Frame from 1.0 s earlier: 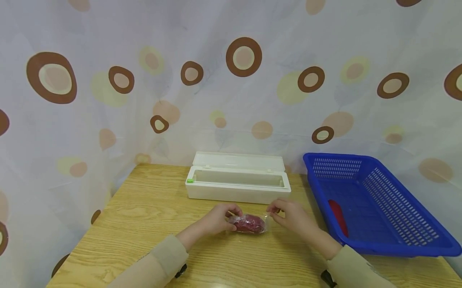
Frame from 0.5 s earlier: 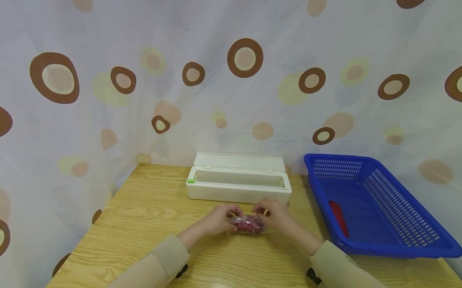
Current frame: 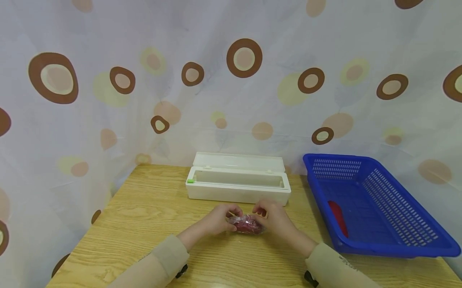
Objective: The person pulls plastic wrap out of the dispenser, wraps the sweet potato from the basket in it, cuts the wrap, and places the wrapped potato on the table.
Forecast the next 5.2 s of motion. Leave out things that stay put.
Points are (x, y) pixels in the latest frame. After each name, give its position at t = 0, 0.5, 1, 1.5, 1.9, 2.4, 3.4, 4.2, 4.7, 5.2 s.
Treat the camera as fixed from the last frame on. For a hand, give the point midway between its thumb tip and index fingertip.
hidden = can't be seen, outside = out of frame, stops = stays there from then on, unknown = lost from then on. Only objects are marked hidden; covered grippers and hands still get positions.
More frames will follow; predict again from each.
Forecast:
plastic-wrapped purple sweet potato: (247, 225) (247, 225) (247, 226) (248, 228) (245, 227) (246, 226) (246, 226) (244, 223) (233, 212) (214, 204)
left hand: (244, 221) (246, 219) (249, 219) (249, 218) (243, 220) (243, 221) (240, 222) (243, 222) (232, 212) (216, 205)
right hand: (258, 212) (256, 218) (255, 221) (254, 219) (256, 221) (258, 222) (264, 222) (263, 219) (272, 196) (282, 182)

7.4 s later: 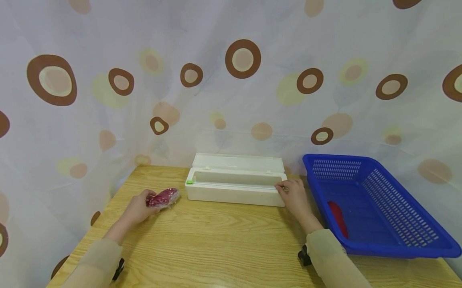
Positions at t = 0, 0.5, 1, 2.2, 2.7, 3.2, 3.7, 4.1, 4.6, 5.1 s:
left hand: (166, 199) (172, 193) (189, 182) (212, 182) (212, 181) (210, 178) (209, 176) (210, 174) (210, 172) (209, 169)
right hand: (280, 185) (279, 185) (280, 185) (280, 185) (280, 184) (280, 181) (280, 179) (280, 178) (280, 174) (282, 170)

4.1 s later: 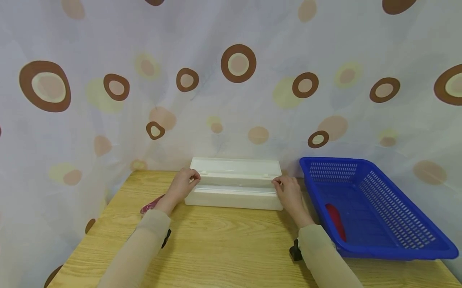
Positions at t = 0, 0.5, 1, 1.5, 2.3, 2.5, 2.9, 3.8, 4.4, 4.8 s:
clear plastic wrap sheet: (236, 186) (236, 184) (237, 182) (237, 179) (236, 176) (236, 175) (235, 174) (236, 170) (237, 166) (236, 164)
left hand: (207, 179) (207, 176) (206, 173) (206, 169) (204, 163) (204, 162) (203, 160) (202, 153) (202, 148) (201, 146)
right hand: (277, 181) (277, 177) (279, 173) (281, 169) (281, 166) (281, 165) (282, 162) (283, 155) (284, 150) (285, 147)

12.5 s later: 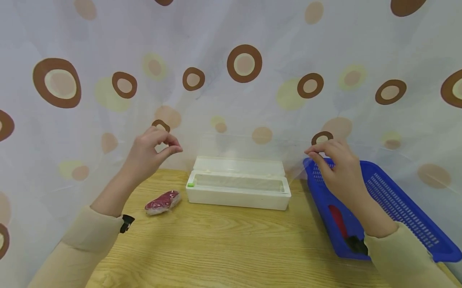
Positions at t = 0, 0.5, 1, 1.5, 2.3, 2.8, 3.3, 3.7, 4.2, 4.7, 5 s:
clear plastic wrap sheet: (241, 166) (239, 180) (239, 195) (238, 209) (236, 223) (236, 225) (236, 230) (236, 234) stops
left hand: (187, 149) (178, 173) (173, 201) (174, 218) (180, 240) (186, 245) (190, 247) (192, 253) (192, 255) (192, 257) (192, 259)
right hand: (311, 153) (310, 174) (309, 202) (309, 222) (299, 238) (294, 245) (288, 251) (288, 260) (296, 254) (311, 236) (322, 220)

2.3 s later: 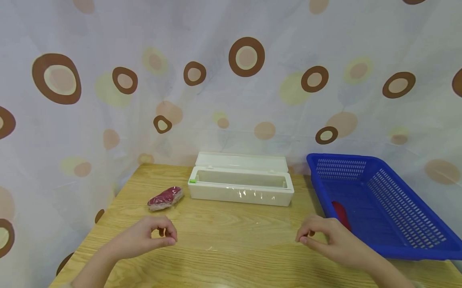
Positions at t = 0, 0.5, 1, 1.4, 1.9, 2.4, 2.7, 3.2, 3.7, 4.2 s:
clear plastic wrap sheet: (238, 220) (238, 222) (238, 227) (238, 231) stops
left hand: (182, 237) (188, 241) (192, 243) (194, 249) (194, 251) stops
right hand: (302, 235) (297, 242) (290, 248) (291, 257) (299, 252) (314, 234) (326, 218) (341, 197) (341, 197) (338, 203)

